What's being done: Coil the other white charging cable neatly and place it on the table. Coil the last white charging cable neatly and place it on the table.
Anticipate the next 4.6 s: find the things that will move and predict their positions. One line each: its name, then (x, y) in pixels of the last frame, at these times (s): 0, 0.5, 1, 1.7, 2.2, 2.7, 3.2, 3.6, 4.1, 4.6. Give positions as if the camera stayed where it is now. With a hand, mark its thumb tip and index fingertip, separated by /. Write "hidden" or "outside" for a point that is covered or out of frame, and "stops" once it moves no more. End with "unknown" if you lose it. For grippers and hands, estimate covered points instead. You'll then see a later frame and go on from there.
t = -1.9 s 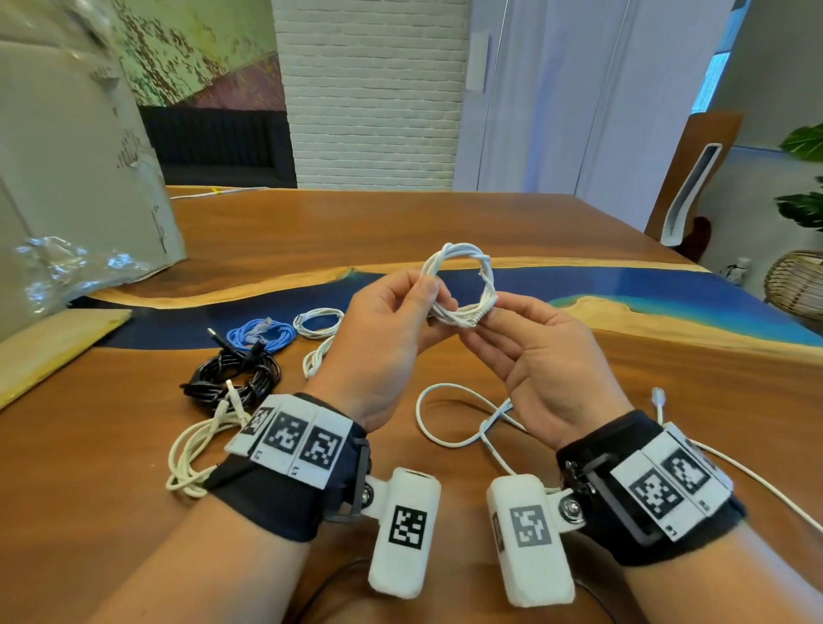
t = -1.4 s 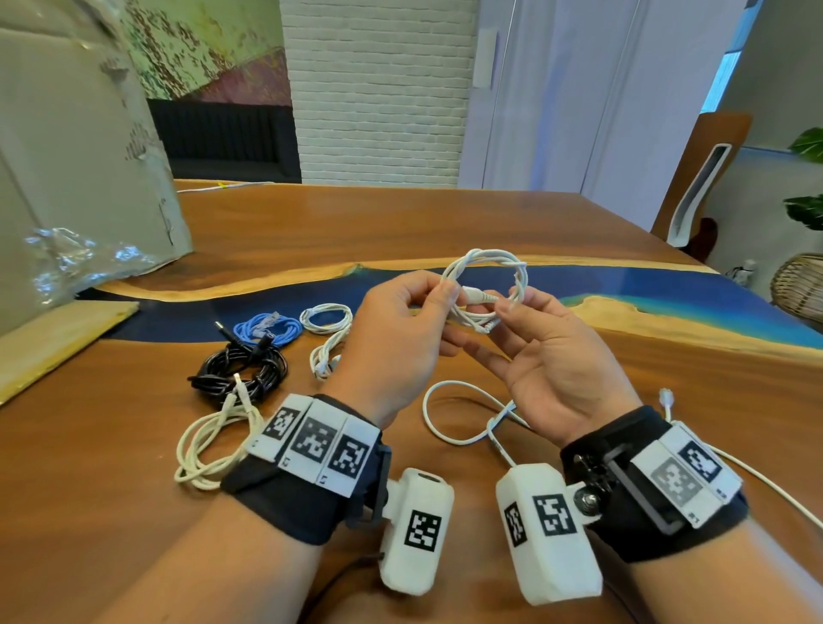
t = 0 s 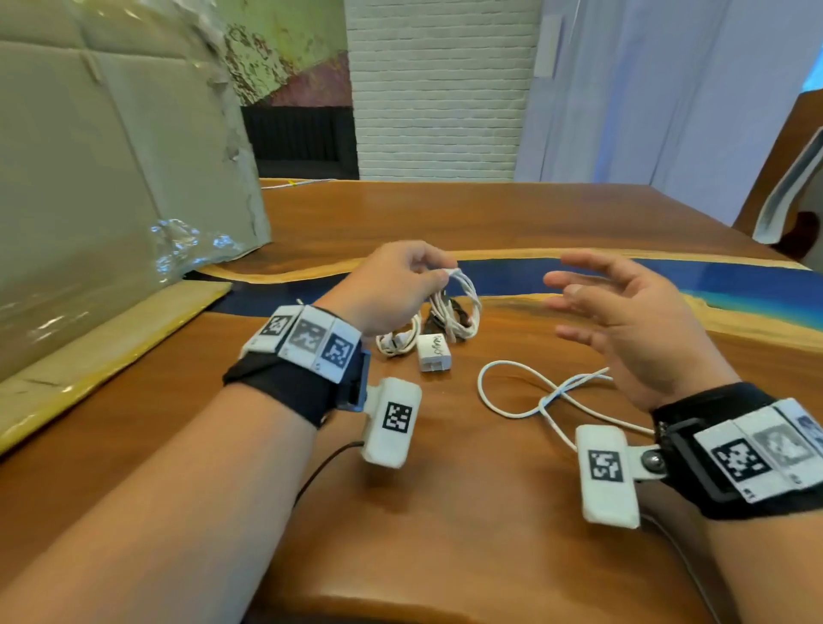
small coiled white charging cable: (454, 304) (476, 385) stops
long white cable with clear plugs: (547, 399) (547, 399) (588, 419) (610, 353) (625, 347) (642, 312) (639, 356) (628, 353) (643, 343) (628, 336)
left hand: (447, 272)/(459, 270) (434, 322)/(453, 332) (576, 416)/(568, 385) (568, 273)/(583, 271) (582, 304)/(593, 290) (506, 256)/(515, 227) (548, 270)/(575, 270) (530, 256)/(542, 222) (542, 270)/(562, 252) (616, 321)/(612, 315)
right hand: (570, 286)/(565, 258) (574, 324)/(563, 305) (590, 387)/(579, 359) (642, 283)/(609, 320) (678, 303)/(628, 286) (712, 279)/(706, 280) (731, 282)/(716, 274) (684, 280)/(685, 272) (748, 287)/(733, 271) (674, 305)/(655, 280)

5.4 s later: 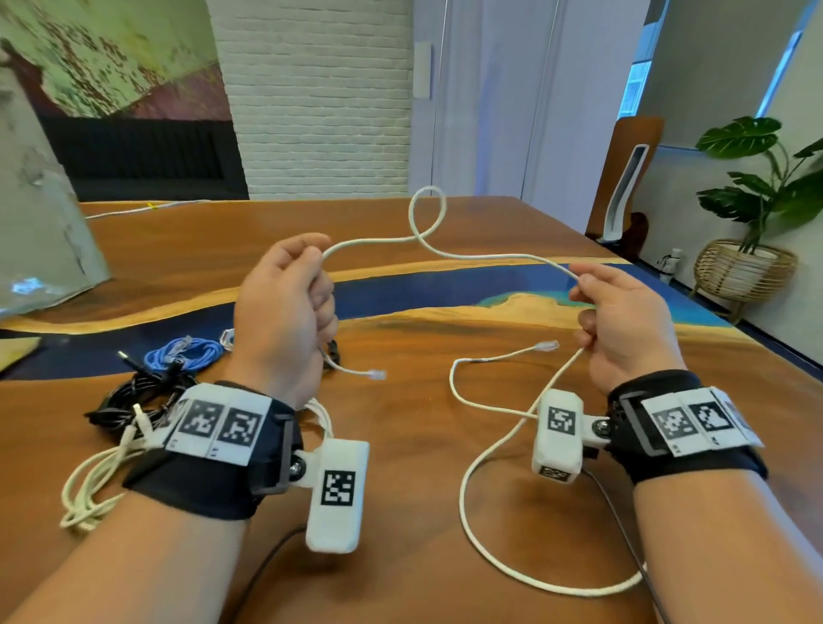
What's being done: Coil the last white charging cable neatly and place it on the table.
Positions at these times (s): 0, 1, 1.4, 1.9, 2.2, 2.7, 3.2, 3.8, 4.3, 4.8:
long white cable with clear plugs: (495, 328) (453, 346) (437, 341) (452, 358) (484, 350) (473, 370) (462, 374) (382, 360) (448, 363) (382, 340)
left hand: (310, 255)/(333, 247) (371, 205)/(385, 208) (391, 244)/(392, 282) (378, 279)/(409, 300) (445, 316)/(479, 357) (389, 270)/(415, 298) (389, 281)/(401, 313) (355, 265)/(388, 254) (430, 321)/(480, 347) (345, 273)/(370, 254)
right hand: (586, 278)/(570, 264) (651, 149)/(623, 136) (496, 222)/(481, 220) (514, 273)/(492, 277) (548, 264)/(534, 255) (549, 278)/(524, 267) (485, 280)/(454, 271) (391, 387)/(409, 421) (470, 300)/(467, 318) (390, 394)/(385, 413)

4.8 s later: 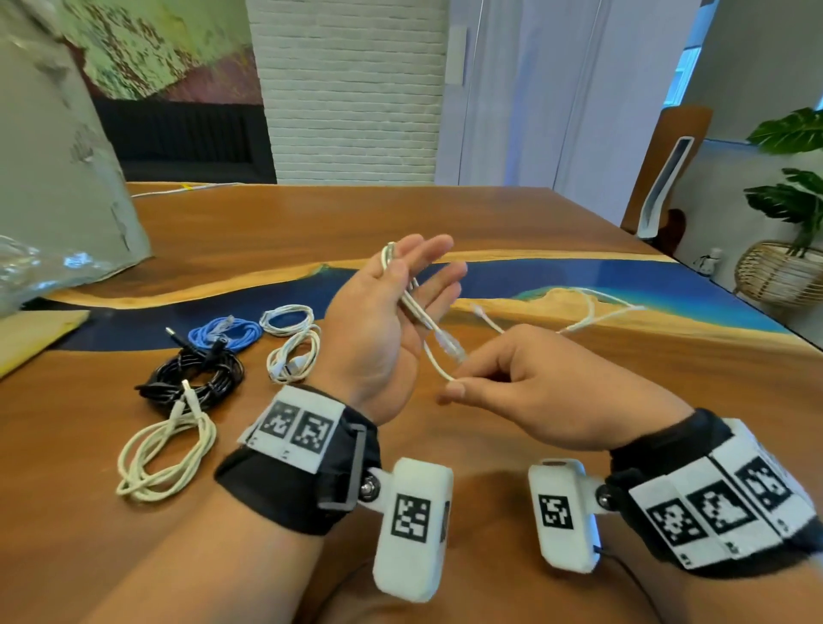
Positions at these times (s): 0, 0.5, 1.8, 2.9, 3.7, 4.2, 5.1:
long white cable with clear plugs: (435, 328) (476, 358) (485, 342) (414, 305) (466, 375) (474, 369) (437, 321)
left hand: (399, 258)/(424, 239) (491, 330)/(517, 352) (483, 332)/(485, 374) (376, 247)/(387, 277) (473, 321)/(476, 364) (471, 306)/(472, 382) (381, 261)/(410, 254)
right hand: (442, 384)/(435, 404) (515, 318)/(522, 356) (478, 360)/(508, 365) (466, 352)/(464, 373) (494, 337)/(497, 353) (533, 292)/(556, 316) (455, 405)/(511, 427)

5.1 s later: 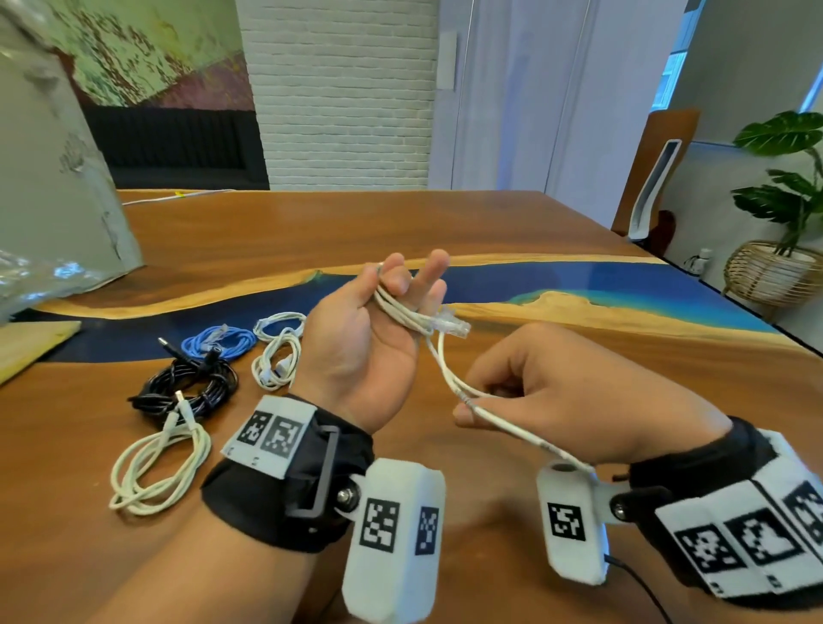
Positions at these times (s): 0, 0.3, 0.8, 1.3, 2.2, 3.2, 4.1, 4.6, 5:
long white cable with clear plugs: (431, 328) (422, 326) (466, 355) (457, 346) (463, 350) (420, 324) (474, 376) (454, 360) (448, 344)
left hand: (374, 269)/(404, 262) (362, 264)/(387, 257) (466, 337)/(470, 380) (444, 294)/(441, 342) (451, 292)/(453, 339) (410, 275)/(434, 278) (469, 323)/(465, 376) (438, 317)/(435, 350) (424, 300)/(438, 339)
right hand: (449, 412)/(505, 433) (457, 409)/(470, 425) (478, 349)/(483, 389) (590, 250)/(548, 308) (483, 315)/(471, 267) (438, 377)/(445, 412) (495, 328)/(473, 322) (462, 325)/(437, 338) (454, 328)/(451, 312)

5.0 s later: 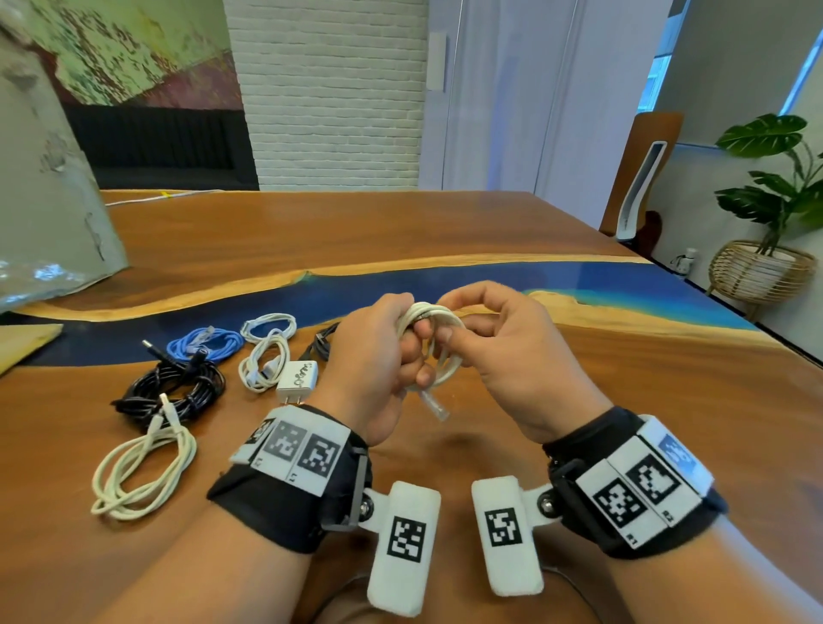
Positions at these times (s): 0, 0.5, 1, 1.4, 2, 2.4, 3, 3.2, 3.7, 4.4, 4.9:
long white cable with clear plugs: (433, 344) (452, 349) (448, 330) (437, 323) (433, 329) (435, 338) (414, 324) (449, 337) (430, 325) (409, 313) (420, 317)
left hand: (410, 300)/(423, 339) (427, 293)/(448, 332) (416, 276)/(440, 318) (412, 273)/(435, 320) (413, 271)/(411, 330) (421, 269)/(425, 320) (390, 260)/(394, 308) (411, 266)/(410, 325) (394, 262)/(403, 314) (373, 254)/(387, 302) (390, 251)/(405, 313)
right hand: (440, 328)/(436, 312) (434, 366)/(437, 315) (462, 338)/(463, 272) (454, 326)/(478, 261) (466, 315)/(453, 298) (470, 308)/(467, 304) (456, 312)/(450, 293) (422, 358)/(417, 350) (456, 346)/(410, 363) (441, 314)/(432, 303) (425, 328)/(408, 328)

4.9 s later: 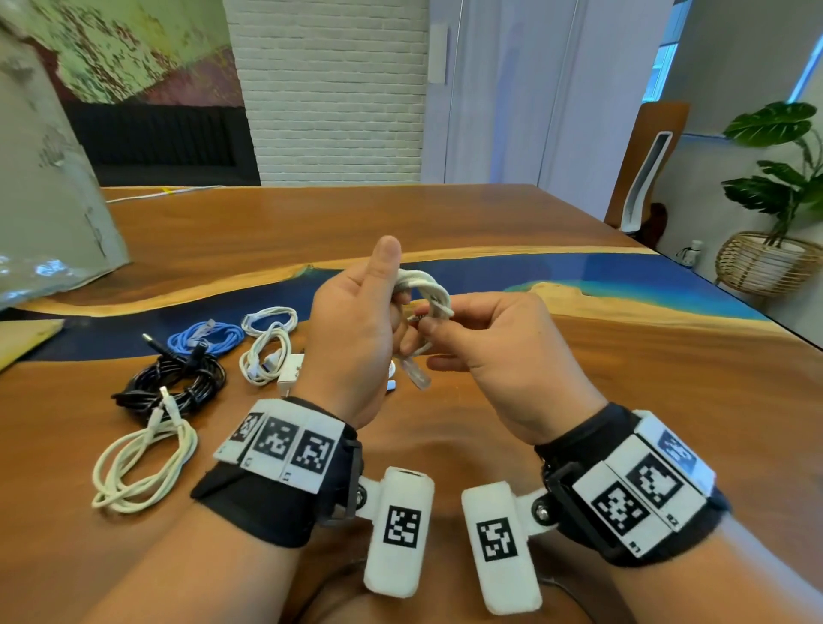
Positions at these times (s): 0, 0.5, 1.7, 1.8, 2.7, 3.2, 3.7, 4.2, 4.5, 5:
long white cable with clear plugs: (422, 306) (439, 282) (451, 273) (446, 272) (426, 265) (420, 254) (427, 258) (440, 279) (457, 283) (451, 287)
left hand: (390, 237)/(406, 302) (422, 270)/(441, 258) (428, 277)/(436, 278) (424, 275)/(431, 277) (402, 267)/(415, 283) (404, 265)/(423, 272) (398, 249)/(428, 273) (410, 265)/(432, 294) (405, 266)/(452, 282) (432, 280)/(438, 269)
right hand: (427, 317)/(410, 317) (454, 290)/(438, 291) (478, 283)/(492, 271) (478, 286)/(489, 274) (480, 294)/(473, 287) (457, 291)/(459, 270) (464, 269)/(463, 261) (446, 294)/(473, 265) (453, 292)/(479, 261) (452, 294)/(470, 267)

